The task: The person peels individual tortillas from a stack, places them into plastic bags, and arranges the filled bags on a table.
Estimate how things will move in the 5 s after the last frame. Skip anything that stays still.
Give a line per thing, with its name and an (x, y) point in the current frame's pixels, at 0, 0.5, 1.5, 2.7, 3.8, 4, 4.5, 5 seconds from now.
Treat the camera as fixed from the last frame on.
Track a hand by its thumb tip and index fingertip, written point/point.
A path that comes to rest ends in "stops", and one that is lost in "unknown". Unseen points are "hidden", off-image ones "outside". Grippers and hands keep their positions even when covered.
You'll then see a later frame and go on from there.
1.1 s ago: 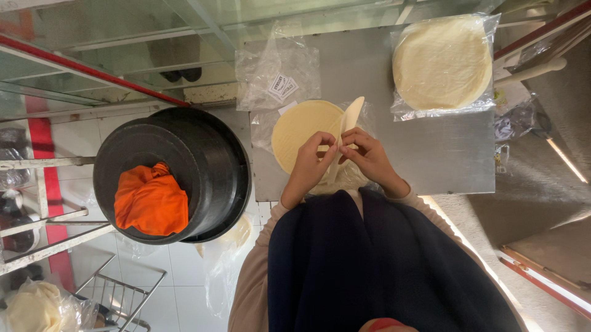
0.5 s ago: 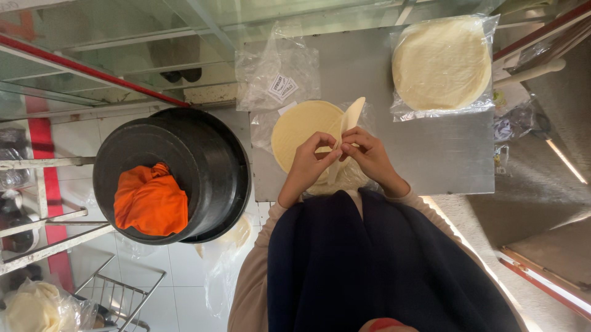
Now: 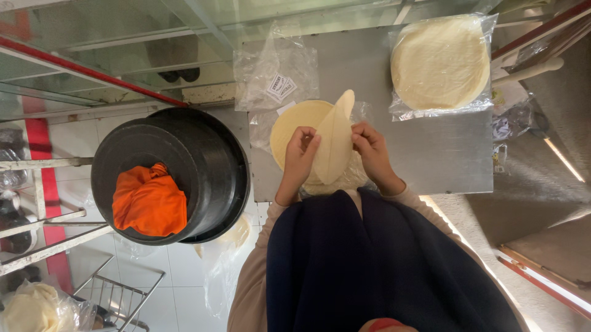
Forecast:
thin round tortilla: (344, 136) (355, 127) (377, 124) (430, 152) stops
small bunch of pale yellow tortillas: (330, 140) (315, 133) (327, 138) (330, 140) (332, 136) stops
left hand: (320, 138)/(318, 135) (287, 134)/(285, 132) (290, 131)/(295, 130) (324, 134)/(321, 131) (336, 148)/(332, 137) stops
right hand: (354, 136)/(349, 138) (386, 118)/(376, 118) (396, 113)/(397, 105) (376, 143)/(375, 135) (343, 151)/(341, 148) (341, 152)/(339, 149) (338, 153)/(340, 148) (342, 151)/(342, 145)

